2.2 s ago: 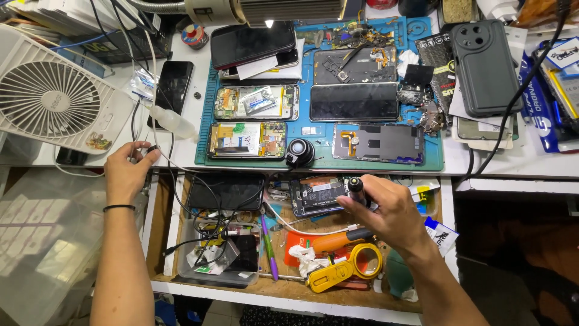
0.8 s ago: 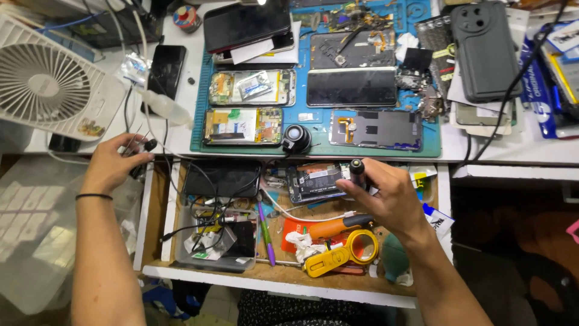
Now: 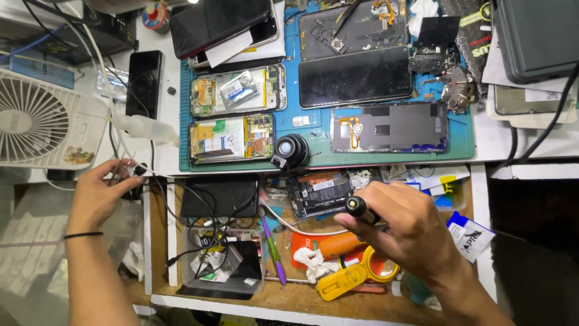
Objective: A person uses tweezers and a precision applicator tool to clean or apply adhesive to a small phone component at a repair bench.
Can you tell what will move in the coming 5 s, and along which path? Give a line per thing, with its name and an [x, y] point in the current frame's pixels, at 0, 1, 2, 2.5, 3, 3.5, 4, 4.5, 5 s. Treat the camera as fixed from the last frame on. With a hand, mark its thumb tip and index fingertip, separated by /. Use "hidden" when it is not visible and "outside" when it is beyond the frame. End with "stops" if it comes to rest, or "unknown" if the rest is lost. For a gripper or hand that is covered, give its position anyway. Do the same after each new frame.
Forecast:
blue and white glue tube: [362, 210] [366, 207] [377, 206] [376, 214] [399, 201] [392, 214] [389, 216] [406, 211] [402, 211]
small black tube cap: [139, 169] [83, 201] [335, 209] [333, 221] [318, 214] [352, 222] [347, 215] [353, 201] [351, 199]
metal tweezers: [114, 175] [51, 213] [313, 198] [303, 228] [271, 216] [308, 203] [297, 211] [307, 232] [311, 226]
left hand: [141, 178]/[135, 168] [90, 206]/[72, 196] [333, 219]/[330, 192] [335, 233]/[329, 212] [318, 224]/[309, 206] [353, 229]/[352, 202] [343, 223]/[343, 205] [348, 228]/[350, 187] [346, 218]/[351, 185]
right hand: [340, 222]/[362, 216] [344, 217]/[363, 212] [350, 211]/[347, 204] [349, 223]/[340, 214] [368, 211]/[357, 203] [367, 227]/[356, 216] [358, 227]/[348, 214] [374, 218]/[369, 197] [370, 216]/[365, 199]

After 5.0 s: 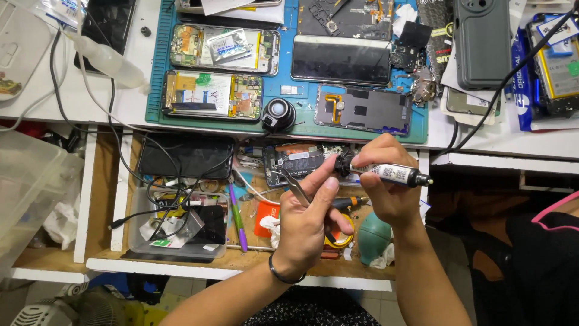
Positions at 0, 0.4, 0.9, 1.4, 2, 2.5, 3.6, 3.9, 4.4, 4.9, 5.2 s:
blue and white glue tube: [391, 173] [385, 181] [384, 177] [382, 190] [357, 185] [373, 176] [379, 173] [391, 152] [388, 147] [376, 162] [373, 167]
small black tube cap: [342, 165] [339, 166] [338, 165] [338, 161] [326, 156] [336, 156] [338, 166] [347, 163] [347, 162] [336, 153] [335, 155]
metal tweezers: [298, 190] [296, 188] [299, 193] [298, 191] [292, 182] [299, 180] [302, 178] [305, 181] [300, 174] [296, 175] [294, 177]
left hand: [334, 183]/[337, 157] [331, 184]/[334, 154] [334, 188]/[333, 156] [339, 183]/[329, 156] [324, 171]/[318, 146] [331, 171]/[330, 148] [332, 177]/[335, 155] [343, 186]/[341, 153] [344, 178]/[341, 155] [339, 165]/[329, 152] [337, 165]/[329, 155]
right hand: [366, 175]/[357, 164] [355, 178]/[351, 170] [352, 177]/[350, 168] [341, 178]/[346, 169] [327, 168]/[327, 162] [335, 163]/[342, 158] [343, 163]/[345, 166] [373, 146]/[360, 150] [372, 142]/[356, 150] [352, 150]/[350, 146] [349, 155]/[350, 149]

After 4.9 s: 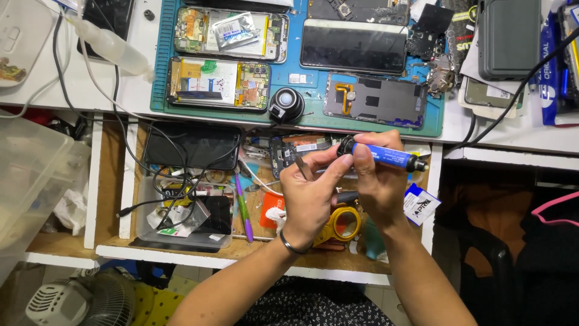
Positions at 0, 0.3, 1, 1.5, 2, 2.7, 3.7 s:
blue and white glue tube: [387, 157] [384, 162] [370, 174] [361, 173] [374, 161] [333, 163] [61, 65]
small black tube cap: [346, 147] [345, 148] [336, 155] [332, 155] [340, 152] hidden [33, 51]
metal tweezers: [303, 168] [301, 169] [280, 184] [281, 186] [298, 184] [303, 179] [9, 74]
left hand: [348, 159]/[338, 145] [346, 159]/[338, 148] [319, 177]/[323, 155] [308, 174]/[319, 158] [326, 171]/[335, 153] [354, 172]/[349, 146] [61, 57]/[32, 53]
right hand: [362, 143]/[360, 139] [360, 148]/[360, 142] [347, 164]/[346, 154] [342, 164]/[340, 155] [349, 153]/[344, 148] [323, 178]/[340, 139] [403, 163]/[397, 148]

